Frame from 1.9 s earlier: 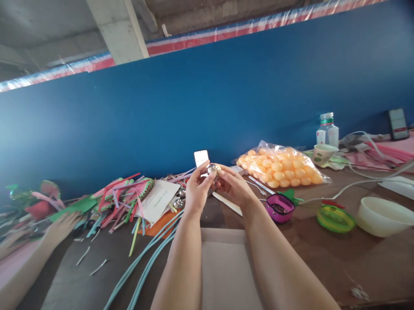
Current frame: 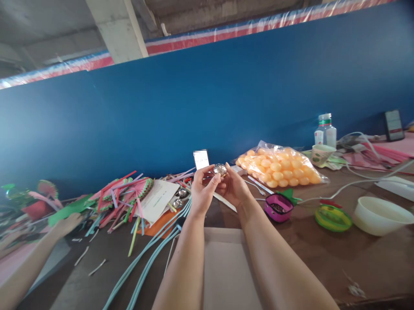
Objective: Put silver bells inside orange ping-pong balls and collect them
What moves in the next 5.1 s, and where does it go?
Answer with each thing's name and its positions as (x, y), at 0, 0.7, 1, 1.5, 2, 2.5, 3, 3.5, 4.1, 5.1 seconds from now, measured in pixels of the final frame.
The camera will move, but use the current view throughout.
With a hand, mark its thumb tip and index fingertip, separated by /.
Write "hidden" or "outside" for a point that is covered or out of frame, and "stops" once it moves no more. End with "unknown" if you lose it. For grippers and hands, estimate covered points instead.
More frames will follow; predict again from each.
silver bell with orange ping-pong ball: (220, 171) (216, 175) (214, 181) (214, 187) stops
left hand: (219, 175)/(214, 166) (212, 172)/(214, 172) (213, 174)/(215, 175) (213, 180)/(216, 182) (211, 180)/(213, 182) (213, 180)/(215, 182) (212, 180)/(215, 182) (212, 181)/(213, 184) stops
right hand: (224, 163)/(219, 173) (219, 168)/(214, 174) (215, 172)/(213, 179) (213, 178)/(214, 185) (212, 180)/(212, 186) (212, 180)/(214, 185) (212, 179)/(213, 186) (220, 181)/(219, 184) (286, 207)/(285, 208) (280, 207)/(280, 205)

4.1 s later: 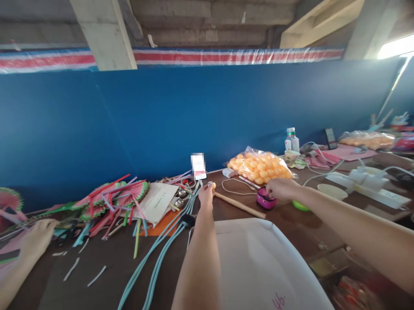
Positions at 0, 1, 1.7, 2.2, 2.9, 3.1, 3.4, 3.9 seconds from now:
silver bell with orange ping-pong ball: (212, 186) (213, 186) (204, 183) (206, 184) stops
left hand: (213, 182)/(214, 186) (213, 181)/(214, 185) (201, 179)/(202, 180) (203, 181)/(204, 181) stops
right hand: (274, 196)/(273, 197) (269, 196)/(269, 195) (210, 175)/(213, 176) (211, 179)/(213, 179) stops

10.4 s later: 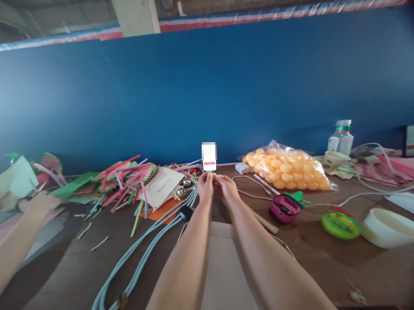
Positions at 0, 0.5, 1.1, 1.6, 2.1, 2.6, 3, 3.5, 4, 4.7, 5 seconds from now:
wooden-handled hammer: (249, 210) (249, 210) (249, 210) (249, 210) (249, 210) (249, 210) (249, 210) (249, 210) (244, 203) (239, 194) (239, 193)
left hand: (211, 171)/(212, 172) (210, 171)/(212, 173) (212, 172)/(212, 173) (212, 172)/(213, 174) (207, 170)/(211, 175) (209, 171)/(212, 174) (210, 172)/(213, 174) (203, 173)/(206, 176) (202, 175)/(204, 178) stops
right hand: (214, 175)/(217, 178) (214, 175)/(217, 177) (214, 175)/(218, 178) (214, 175)/(219, 179) (215, 175)/(218, 177) (213, 173)/(217, 178) (213, 174)/(218, 177) (221, 174)/(223, 175) (227, 195)/(226, 191) (224, 183)/(220, 177) (225, 182)/(220, 178)

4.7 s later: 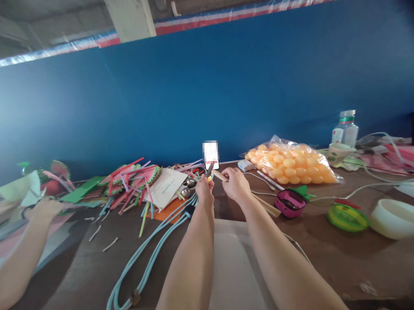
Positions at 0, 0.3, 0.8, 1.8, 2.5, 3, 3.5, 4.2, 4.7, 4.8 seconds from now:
right hand: (227, 180)/(223, 175) (228, 180)/(223, 176) (228, 176)/(223, 172) (226, 179)/(222, 175) (225, 180)/(220, 176) (225, 180)/(221, 176) (226, 177)/(222, 172) (225, 178)/(220, 174) (230, 184)/(229, 179) (230, 187)/(229, 182)

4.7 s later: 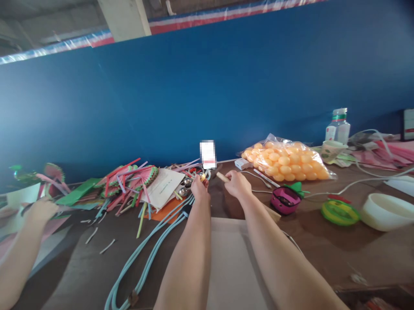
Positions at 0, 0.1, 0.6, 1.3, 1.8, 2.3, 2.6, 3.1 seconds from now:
silver bell with orange ping-pong ball: (203, 178) (203, 179) (211, 175) (216, 174) stops
wooden-handled hammer: (243, 193) (242, 195) (245, 203) stops
left hand: (198, 174)/(200, 175) (198, 175)/(200, 176) (206, 171)/(208, 171) (213, 170)/(215, 170) stops
right hand: (227, 183)/(226, 178) (227, 186)/(226, 181) (217, 174)/(216, 171) (215, 173)/(214, 169) (217, 172)/(216, 172) stops

